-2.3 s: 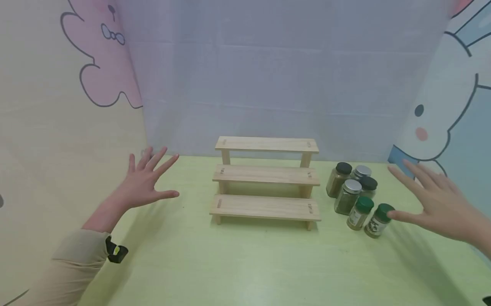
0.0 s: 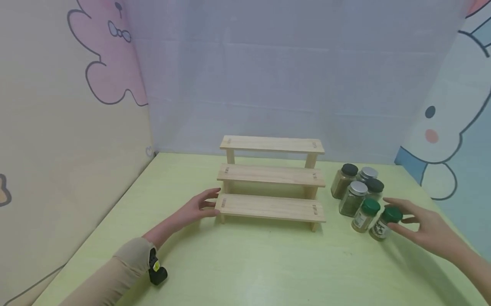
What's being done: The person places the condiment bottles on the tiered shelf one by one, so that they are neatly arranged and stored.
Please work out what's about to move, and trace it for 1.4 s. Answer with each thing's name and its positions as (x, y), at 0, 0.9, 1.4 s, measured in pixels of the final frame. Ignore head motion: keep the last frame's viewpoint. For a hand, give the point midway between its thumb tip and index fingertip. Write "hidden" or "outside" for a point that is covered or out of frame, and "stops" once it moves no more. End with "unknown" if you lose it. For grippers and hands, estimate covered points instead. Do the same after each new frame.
green-capped spice bottle with black-and-white label: (386, 224) (394, 210) (399, 164)
right hand: (383, 212) (391, 199) (397, 153)

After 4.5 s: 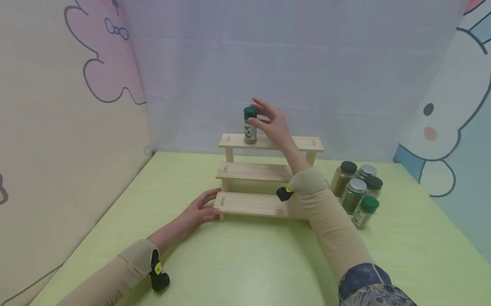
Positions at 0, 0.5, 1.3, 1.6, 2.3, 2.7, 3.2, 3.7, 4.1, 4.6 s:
green-capped spice bottle with tan powder: (365, 212) (365, 212) (365, 212) (365, 212) (365, 212) (365, 212) (365, 214) (358, 215) (362, 207) (368, 188)
right hand: (250, 109) (264, 103) (301, 129) (319, 148) (358, 186) (368, 200) (365, 204) (358, 202) (363, 196) (369, 177)

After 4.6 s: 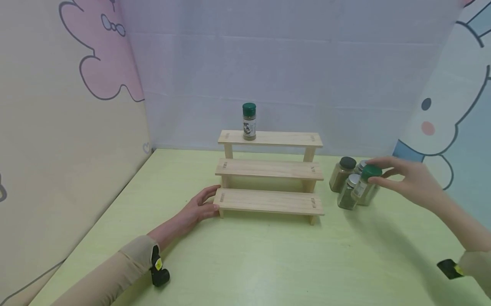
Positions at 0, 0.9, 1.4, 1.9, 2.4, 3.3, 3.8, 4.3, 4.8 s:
green-capped spice bottle with tan powder: (367, 183) (351, 138) (323, 119) (303, 112) (288, 118) (288, 123) stops
right hand: (368, 173) (354, 124) (326, 103) (303, 96) (288, 103) (287, 109) (287, 109) (298, 110) (322, 117)

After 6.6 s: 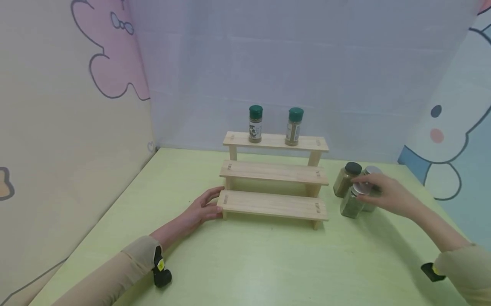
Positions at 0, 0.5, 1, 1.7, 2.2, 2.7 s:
silver-lidded glass jar of green herbs: (354, 201) (356, 206) (356, 203) (349, 164) (313, 155) (280, 153)
right hand: (353, 190) (355, 196) (357, 193) (349, 155) (313, 141) (279, 138)

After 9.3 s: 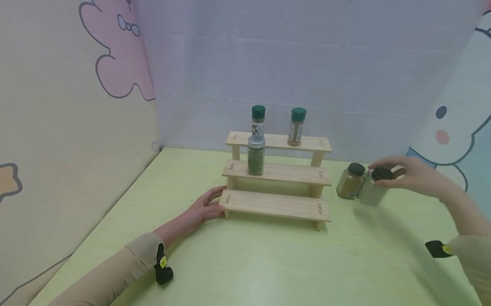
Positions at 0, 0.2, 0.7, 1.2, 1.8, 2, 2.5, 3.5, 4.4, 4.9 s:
black-lidded glass jar of pale powder: (376, 187) (373, 177) (359, 165) (328, 156) (301, 155) (297, 157) (293, 159) stops
right hand: (373, 177) (372, 166) (358, 153) (325, 145) (299, 142) (295, 145) (289, 147) (295, 148) (346, 144) (355, 160)

